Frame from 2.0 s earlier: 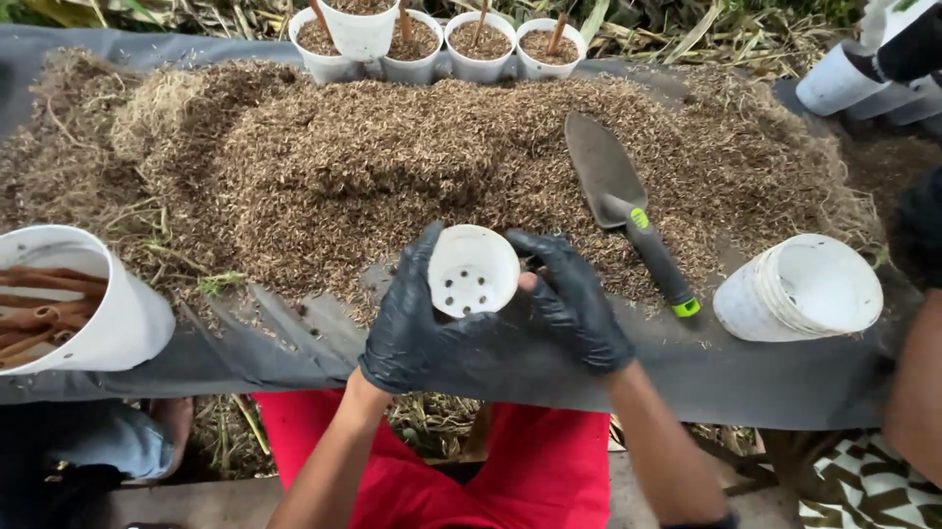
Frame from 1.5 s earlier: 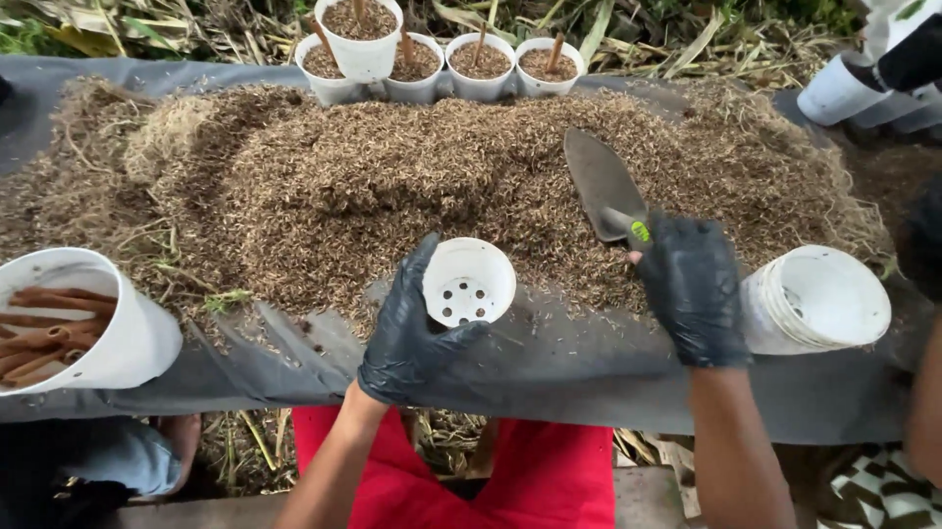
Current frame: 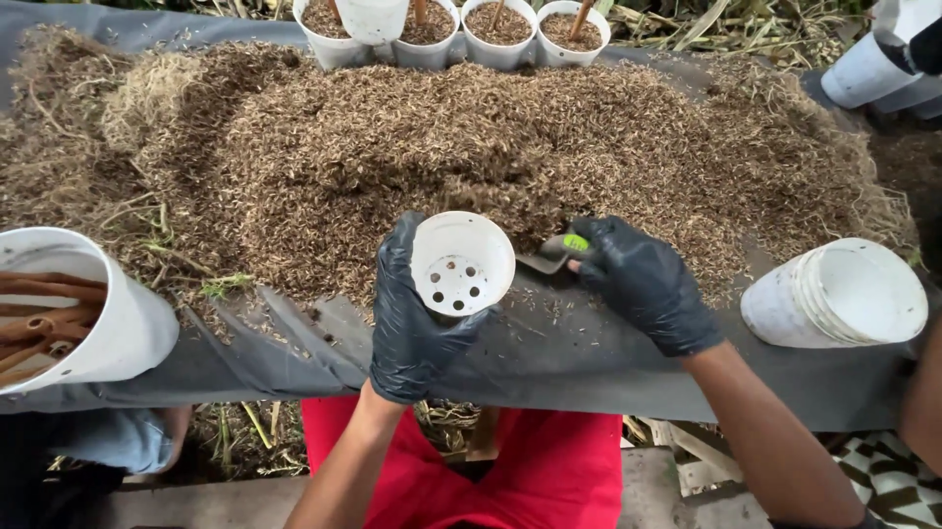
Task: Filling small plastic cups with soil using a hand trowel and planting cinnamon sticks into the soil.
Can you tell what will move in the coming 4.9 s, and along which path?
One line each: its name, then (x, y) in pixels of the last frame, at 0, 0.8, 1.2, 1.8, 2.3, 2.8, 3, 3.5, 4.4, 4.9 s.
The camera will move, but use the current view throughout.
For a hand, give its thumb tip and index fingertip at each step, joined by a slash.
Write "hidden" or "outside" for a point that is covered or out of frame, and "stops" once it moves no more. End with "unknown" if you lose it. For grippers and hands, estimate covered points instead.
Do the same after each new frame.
small white plastic cup: (462, 264) (456, 271) (462, 271) (464, 278) (469, 275) (473, 271) (478, 269) (481, 271) (489, 269) (411, 244)
hand trowel with grey and green handle: (562, 250) (578, 229) (617, 198) (579, 228) (574, 230) (581, 224) (576, 225) (581, 221) (564, 213) (650, 268)
left hand: (485, 294)/(405, 211) (491, 309)/(404, 217) (499, 311)/(399, 217) (505, 304)/(401, 216) (502, 304)/(426, 220) (507, 309)/(425, 230) (494, 309)/(411, 222) (516, 314)/(415, 217) (507, 321)/(441, 207) (468, 278)/(360, 228)
right hand: (569, 266)/(578, 228) (597, 244)/(605, 213) (641, 201)/(638, 170) (634, 208)/(599, 186) (620, 206)/(595, 187) (645, 192)/(605, 181) (633, 197)/(599, 188) (636, 189)/(605, 189) (648, 168)/(670, 178) (688, 292)/(655, 276)

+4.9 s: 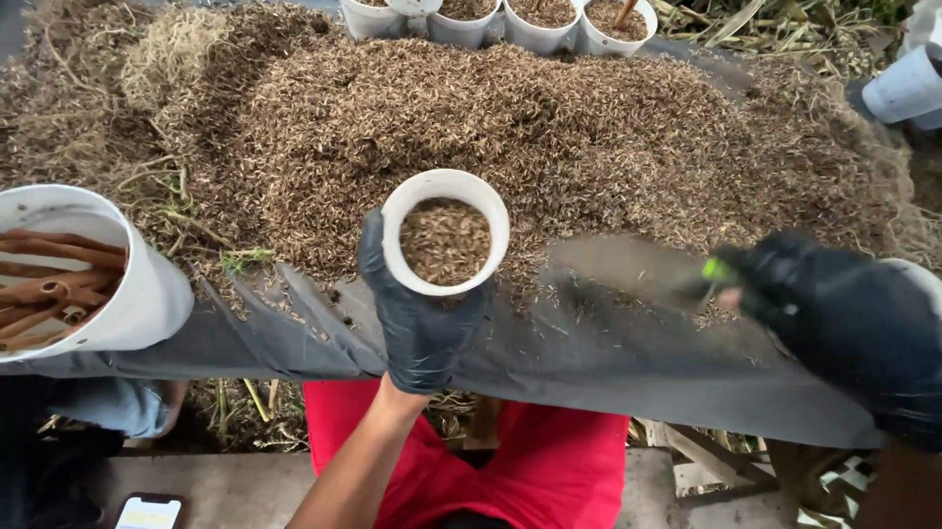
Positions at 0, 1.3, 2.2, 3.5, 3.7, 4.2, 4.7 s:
small white plastic cup: (445, 234) (469, 236) (492, 241) (490, 246) (498, 250) (467, 243) (466, 266)
hand trowel with grey and green handle: (689, 276) (669, 203) (619, 195) (713, 169) (692, 220) (612, 277) (635, 228)
left hand: (499, 273)/(394, 213) (495, 269)/(408, 211) (523, 285)/(439, 205) (516, 293)/(437, 209) (521, 292)/(447, 215) (491, 280)/(403, 203) (493, 301)/(406, 225)
right hand: (724, 303)/(690, 284) (699, 214)/(713, 169) (647, 162)/(714, 180) (779, 153)/(795, 111) (721, 232)/(745, 197) (629, 289)/(631, 261) (668, 234)/(680, 197)

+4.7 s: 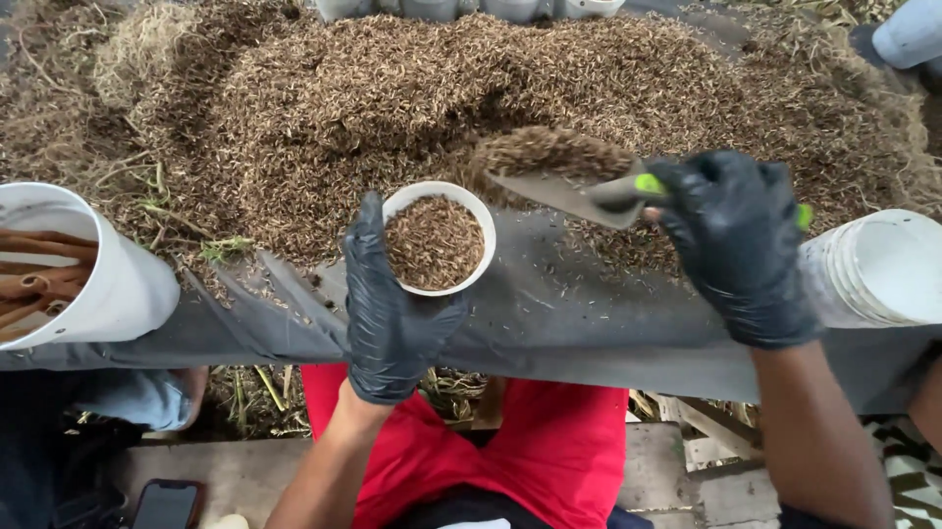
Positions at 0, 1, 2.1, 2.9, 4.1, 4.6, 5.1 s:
small white plastic cup: (436, 238) (492, 246) (487, 248) (517, 227) stops
hand trowel with grey and green handle: (615, 193) (699, 219) (714, 207) stops
left hand: (469, 274)/(370, 199) (520, 293)/(438, 200) (485, 307)/(455, 226) (416, 283)/(376, 219) (514, 293)/(514, 250) (511, 284)/(511, 243) (518, 288)/(520, 235)
right hand: (652, 197)/(661, 157) (729, 248)/(754, 208) (610, 266)/(624, 216) (498, 282)/(541, 170) (525, 295)/(521, 220) (526, 287)/(524, 238) (517, 295)/(508, 226)

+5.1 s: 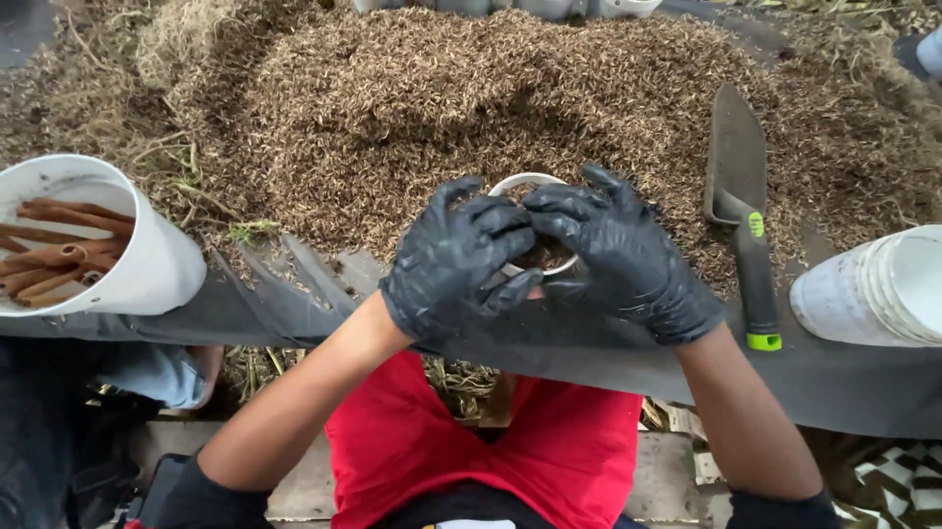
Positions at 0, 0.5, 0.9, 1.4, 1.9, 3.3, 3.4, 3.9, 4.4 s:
cinnamon stick: hidden hidden hidden hidden (102, 165) (567, 201) (566, 202) (558, 210) (552, 213)
left hand: (539, 283)/(543, 230) (172, 297)/(132, 304) (72, 249)/(40, 228) (83, 229)/(89, 233) (95, 140)/outside (535, 280)/(523, 191) (534, 287)/(521, 187) (535, 276)/(512, 180) (536, 277)/(513, 183)
right hand: (536, 292)/(531, 221) (567, 292)/(564, 242) (614, 302)/(613, 282) (610, 302)/(606, 291) (612, 290)/(615, 279) (539, 211)/(562, 200) (535, 213)/(560, 203) (527, 221)/(550, 208) (531, 223)/(549, 214)

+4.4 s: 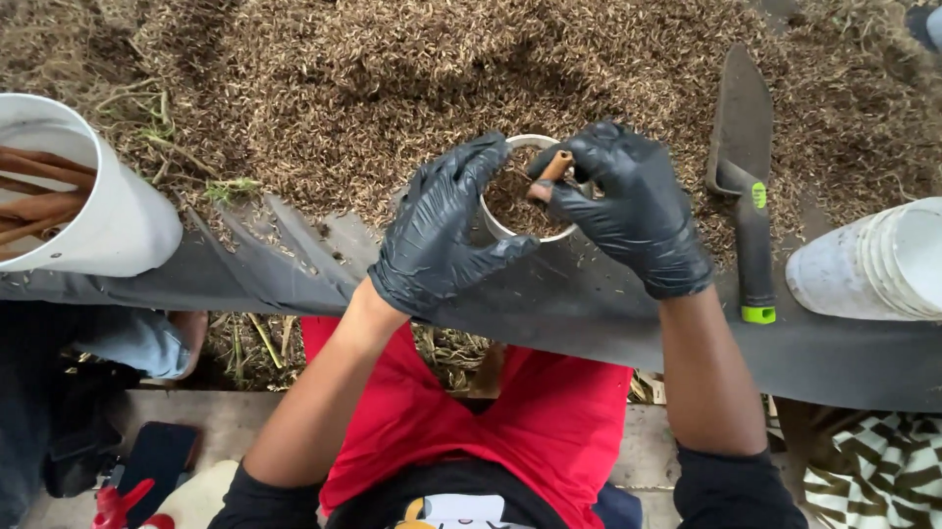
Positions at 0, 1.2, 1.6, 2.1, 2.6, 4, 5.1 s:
cinnamon stick: (552, 172) (545, 167) (546, 169) (542, 172) (528, 175) (536, 177) (536, 177)
left hand: (533, 240)/(511, 140) (537, 237)/(512, 138) (533, 225)/(511, 141) (537, 223)/(515, 141) (531, 227)/(506, 144) (536, 229)/(517, 146) (535, 240)/(530, 191)
right hand: (529, 183)/(548, 173) (518, 181)/(534, 170) (517, 177)/(529, 175) (519, 179)/(530, 173) (513, 180)/(522, 170) (536, 206)/(541, 142) (554, 261)/(561, 206)

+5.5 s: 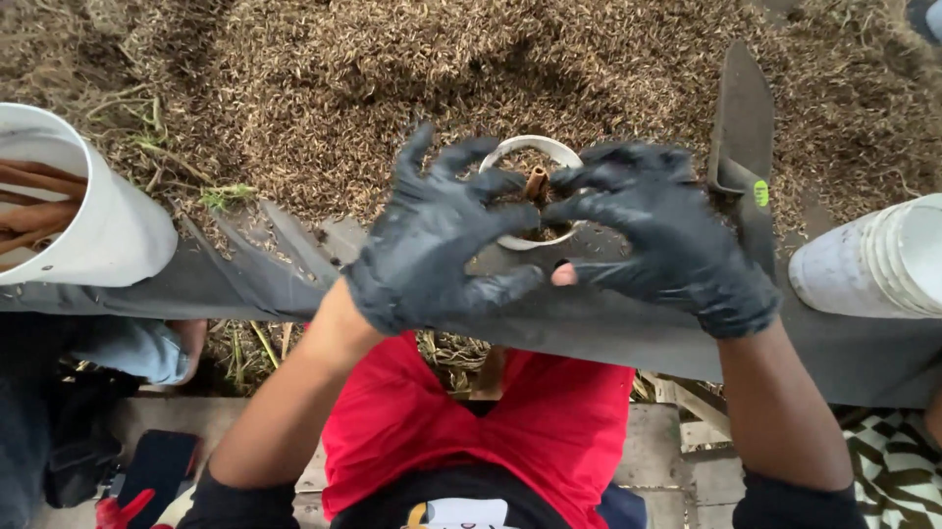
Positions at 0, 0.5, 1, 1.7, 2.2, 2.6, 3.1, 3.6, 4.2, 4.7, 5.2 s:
small white plastic cup: (531, 193) (531, 193) (531, 193) (531, 193) (531, 193) (531, 193) (531, 193) (531, 193) (541, 188) (442, 183) (459, 216)
hand trowel with grey and green handle: (746, 179) (746, 179) (746, 179) (746, 179) (746, 179) (746, 179) (746, 179) (750, 176) (748, 193) (638, 209) (652, 176)
cinnamon stick: (536, 184) (536, 184) (536, 184) (536, 184) (536, 184) (536, 184) (536, 184) (536, 184) (538, 177) (434, 171) (454, 203)
left hand: (540, 299)/(544, 217) (524, 270)/(529, 194) (512, 243)/(522, 178) (544, 242)/(537, 172) (524, 241)/(527, 177) (535, 268)/(535, 209) (538, 267)/(538, 207) (516, 255)/(523, 194) (569, 238)/(501, 110) (473, 232)/(383, 100) (491, 269)/(410, 136)
right hand: (557, 276)/(550, 208) (553, 273)/(550, 213) (553, 259)/(556, 187) (542, 266)/(538, 169) (546, 278)/(548, 184) (533, 287)/(535, 206) (540, 278)/(540, 213) (715, 234)/(757, 199) (778, 245)/(785, 204) (676, 249)/(667, 212) (706, 206)/(695, 142)

